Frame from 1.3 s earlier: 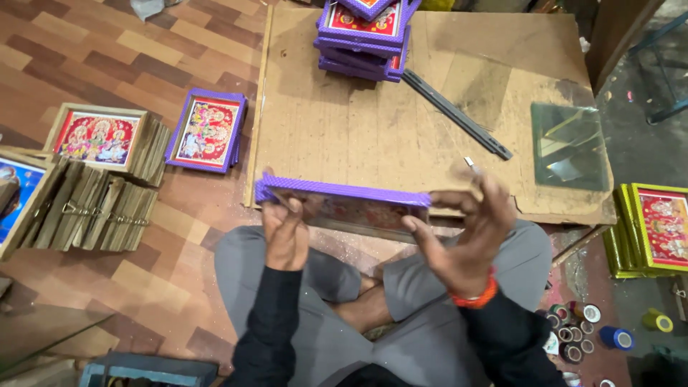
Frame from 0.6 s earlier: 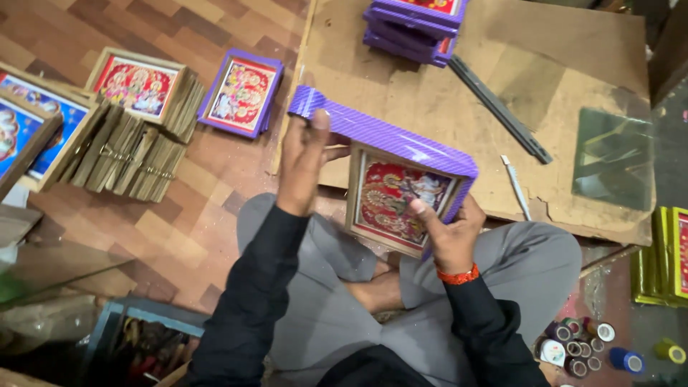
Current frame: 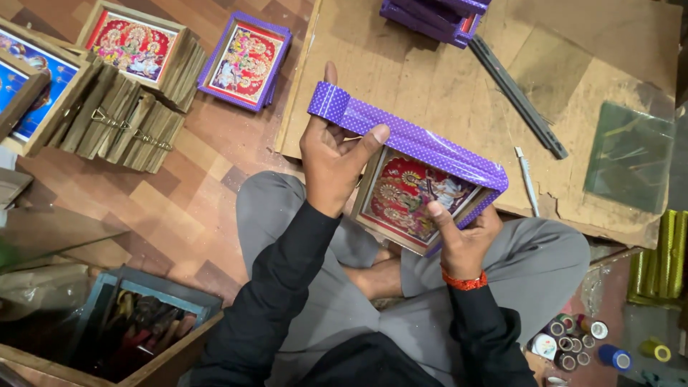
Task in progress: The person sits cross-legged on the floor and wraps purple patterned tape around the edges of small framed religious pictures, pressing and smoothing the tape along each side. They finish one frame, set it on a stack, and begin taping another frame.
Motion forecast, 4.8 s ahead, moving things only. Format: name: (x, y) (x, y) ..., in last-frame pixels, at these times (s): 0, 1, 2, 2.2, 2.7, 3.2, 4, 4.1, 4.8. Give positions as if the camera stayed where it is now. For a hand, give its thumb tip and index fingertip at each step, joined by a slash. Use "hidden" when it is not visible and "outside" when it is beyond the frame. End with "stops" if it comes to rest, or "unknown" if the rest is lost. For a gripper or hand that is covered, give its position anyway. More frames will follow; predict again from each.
small framed religious picture: (421, 196) (436, 226) (400, 148) (401, 141) (403, 149) (396, 153) (395, 156) (402, 158) (394, 145)
purple patterned tape roll: (328, 102) (380, 144) (324, 94) (324, 99) (318, 108) (323, 122) (326, 125) (325, 124) (330, 98)
left hand: (383, 131)/(329, 70) (428, 167)/(377, 114) (379, 108)/(317, 65) (372, 106)/(318, 77) (367, 109)/(307, 79) (374, 132)/(319, 92) (374, 145)/(318, 94) (375, 143)/(319, 95) (343, 112)/(340, 75)
right hand: (435, 204)/(452, 188) (502, 231)/(485, 179) (415, 145)/(421, 102) (404, 142)/(382, 108) (450, 156)/(446, 130) (424, 169)/(427, 141) (416, 167)/(404, 140) (435, 172)/(429, 147) (445, 156)/(454, 144)

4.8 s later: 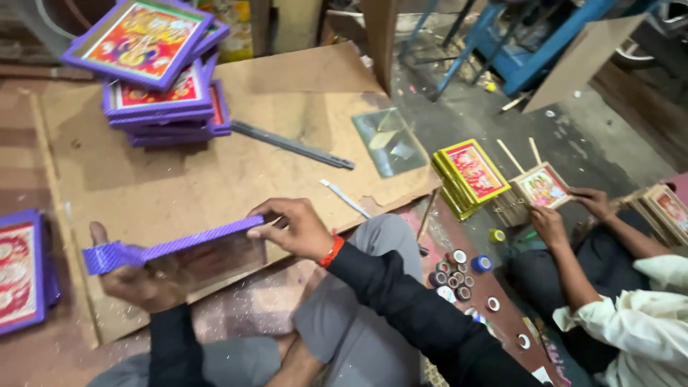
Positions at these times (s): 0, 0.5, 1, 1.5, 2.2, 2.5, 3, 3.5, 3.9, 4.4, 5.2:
small framed religious picture: (204, 254) (232, 242) (262, 230) (261, 250) (274, 286) (275, 288) (270, 292) (238, 264) (205, 254) (225, 243) (220, 244)
purple patterned tape roll: (104, 258) (165, 214) (128, 235) (118, 255) (166, 270) (163, 277) (163, 276) (119, 270) (98, 274) (103, 265) (96, 270)
left hand: (124, 265)/(105, 227) (159, 233)/(176, 210) (120, 243)/(136, 221) (160, 245)/(105, 229) (203, 261)/(164, 246) (202, 266)/(147, 251) (191, 268)/(149, 250) (181, 256)/(107, 244) (145, 250)/(77, 252) (144, 242)/(77, 248) (139, 246)/(69, 252)
right hand: (253, 233)/(254, 218) (243, 247)/(234, 220) (286, 221)/(291, 208) (297, 237)/(303, 226) (330, 228)/(318, 227) (334, 253)/(316, 236) (217, 276)/(208, 251) (235, 237)/(249, 231) (206, 232)/(219, 224) (183, 264)/(148, 241) (320, 205)/(311, 194)

